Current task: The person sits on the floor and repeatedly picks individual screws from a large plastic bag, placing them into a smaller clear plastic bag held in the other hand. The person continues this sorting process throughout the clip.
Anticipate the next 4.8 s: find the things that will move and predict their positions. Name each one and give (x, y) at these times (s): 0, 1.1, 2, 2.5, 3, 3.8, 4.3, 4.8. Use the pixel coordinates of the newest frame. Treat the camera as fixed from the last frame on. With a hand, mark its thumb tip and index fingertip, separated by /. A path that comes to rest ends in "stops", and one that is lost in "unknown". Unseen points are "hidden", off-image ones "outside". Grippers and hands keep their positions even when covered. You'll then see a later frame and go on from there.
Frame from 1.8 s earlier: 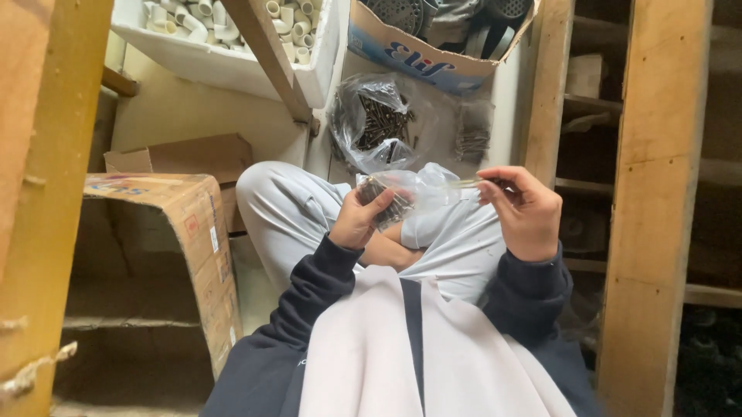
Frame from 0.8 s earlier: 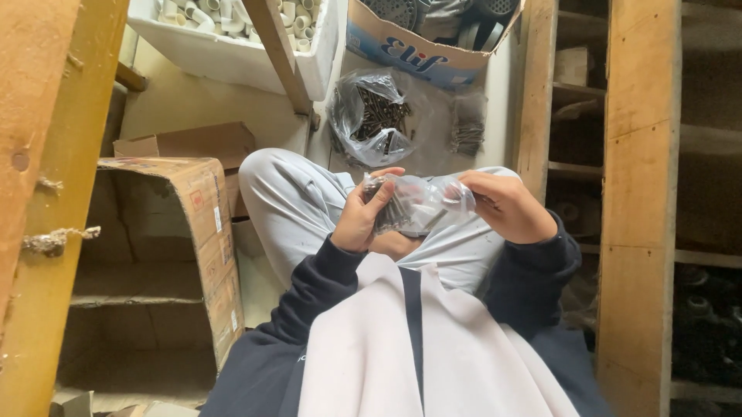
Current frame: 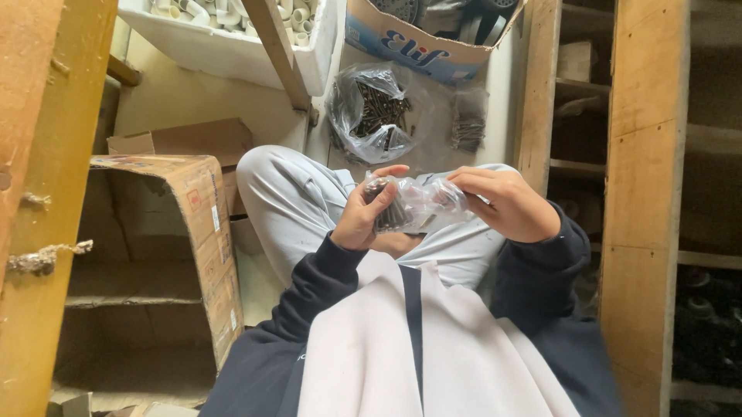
small clear plastic bag of screws: (412, 204) (416, 192) (366, 172) (370, 185) (373, 174) (384, 173) (410, 208) (404, 220)
few long metal screws: hidden hidden hidden hidden hidden (445, 129) (464, 208) (416, 209)
left hand: (398, 186)/(405, 169) (403, 193)/(413, 172) (351, 170)/(357, 172) (355, 165)/(366, 173) (357, 158)/(367, 162) (368, 170)/(378, 169) (385, 206)/(400, 189) (384, 210)/(382, 190)
right hand: (458, 191)/(443, 192) (449, 173)/(432, 162) (457, 87)/(451, 84) (405, 118)/(410, 118) (409, 122)/(414, 117) (455, 137)/(449, 123) (481, 215)/(468, 206) (437, 212)/(426, 206)

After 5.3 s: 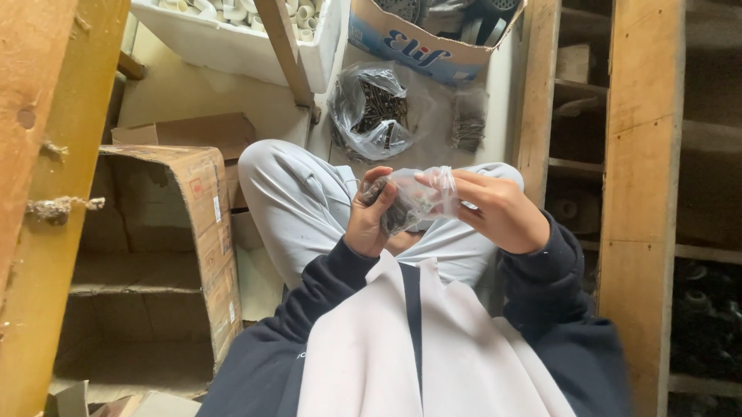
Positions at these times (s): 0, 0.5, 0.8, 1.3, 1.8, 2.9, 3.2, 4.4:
small clear plastic bag of screws: (409, 199) (405, 194) (381, 187) (369, 191) (373, 184) (383, 156) (400, 170) (399, 196)
few long metal screws: hidden hidden hidden hidden hidden (438, 112) (480, 124) (422, 197)
left hand: (394, 185)/(391, 170) (382, 183)/(386, 163) (363, 177)/(359, 164) (354, 166)/(351, 159) (359, 160)/(357, 155) (363, 148)/(363, 138) (380, 160)/(379, 150) (378, 186)/(378, 171)
right hand: (435, 205)/(426, 186) (447, 182)/(433, 175) (471, 103)/(463, 83) (411, 119)/(403, 110) (397, 127)/(393, 123) (446, 116)/(441, 107) (497, 126)/(488, 103) (445, 179)/(444, 159)

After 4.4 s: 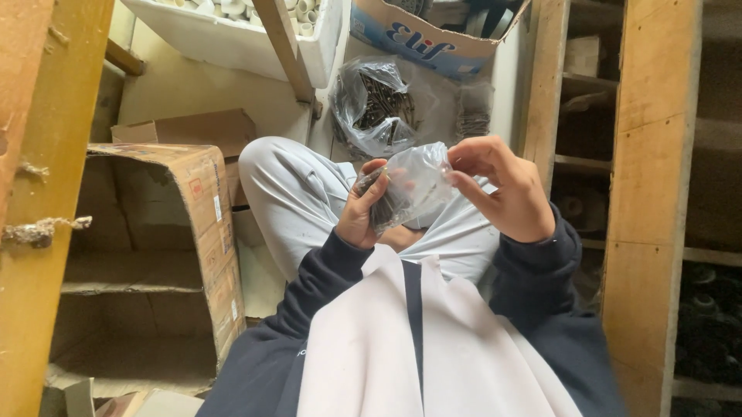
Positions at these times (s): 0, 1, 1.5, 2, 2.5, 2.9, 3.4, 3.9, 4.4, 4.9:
small clear plastic bag of screws: (405, 188) (357, 172) (332, 160) (361, 158) (397, 183) (402, 194) (402, 198) (395, 189) (395, 184) (374, 189)
single long metal screw: hidden hidden hidden hidden (454, 156) (454, 178) (423, 195) hidden hidden hidden
left hand: (383, 178)/(383, 163) (344, 174)/(332, 151) (317, 159)/(297, 139) (348, 156)/(333, 131) (381, 181)/(370, 158) (386, 190)/(377, 165) (390, 195)/(381, 170) (386, 190)/(379, 159) (381, 187)/(375, 155) (361, 185)/(376, 157)
right hand: (453, 170)/(453, 149) (422, 137)/(423, 130) (353, 170)/(349, 161) (369, 159)/(377, 162) (464, 139)/(462, 141) (460, 177)/(443, 169) (437, 191)/(427, 171) (430, 176)/(432, 179) (444, 150)/(431, 140) (425, 105)/(415, 95)

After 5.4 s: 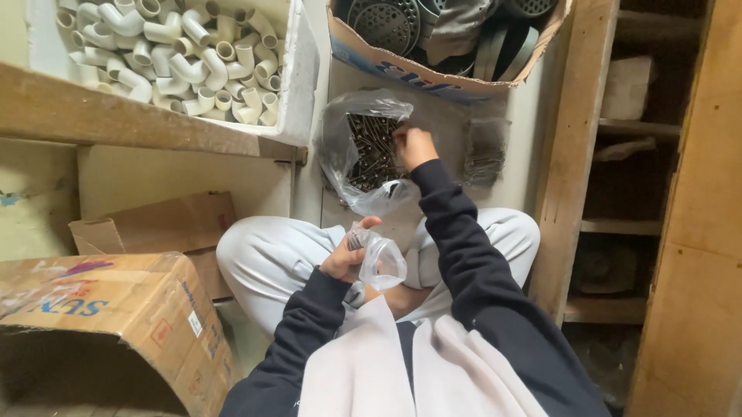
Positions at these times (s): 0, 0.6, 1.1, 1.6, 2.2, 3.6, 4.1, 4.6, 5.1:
small clear plastic bag of screws: (378, 259) (389, 256) (380, 256) (409, 371) (393, 380) (354, 250) (366, 276) (369, 261) (376, 287)
few long metal screws: hidden (404, 151) (449, 264) outside (398, 405) hidden hidden hidden hidden
few long metal screws: hidden hidden hidden hidden hidden hidden hidden (404, 138) (445, 238)
left hand: (366, 256)/(377, 220) (377, 255)/(388, 221) (366, 262)/(367, 229) (393, 378)/(389, 339) (378, 345)/(373, 321) (336, 248)/(334, 232) (350, 258)/(349, 243) (351, 252)/(346, 232) (363, 291)/(352, 257)
right hand: (398, 137)/(393, 134) (401, 151)/(404, 145) (459, 272)/(461, 262) outside (416, 406)/outside (424, 163)/(421, 154) (399, 137)/(402, 132) (405, 133)/(407, 128) (470, 255)/(462, 239)

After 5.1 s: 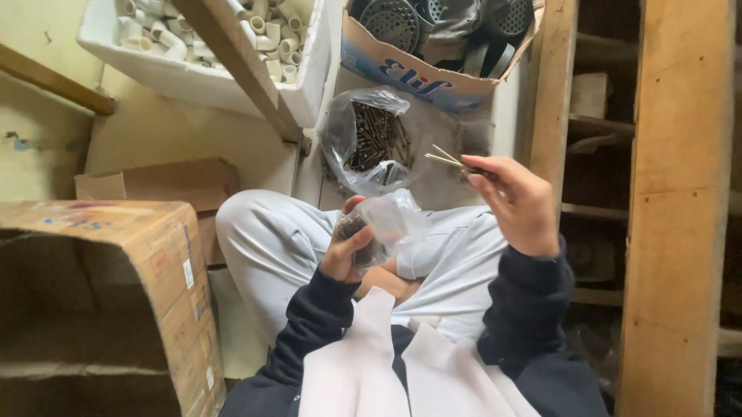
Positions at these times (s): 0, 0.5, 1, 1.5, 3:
small clear plastic bag of screws: (383, 228) (400, 285) (410, 305) (401, 292) (380, 246)
few long metal screws: (452, 161) (453, 311) (432, 330) (419, 292) hidden
left hand: (370, 231)/(361, 198) (382, 289)/(368, 260) (397, 298)/(386, 266) (392, 289)/(380, 242) (368, 237)/(368, 203)
right hand: (474, 177)/(467, 160) (496, 327)/(470, 310) (464, 322)/(423, 311) (451, 297)/(424, 277) (367, 107)/(372, 110)

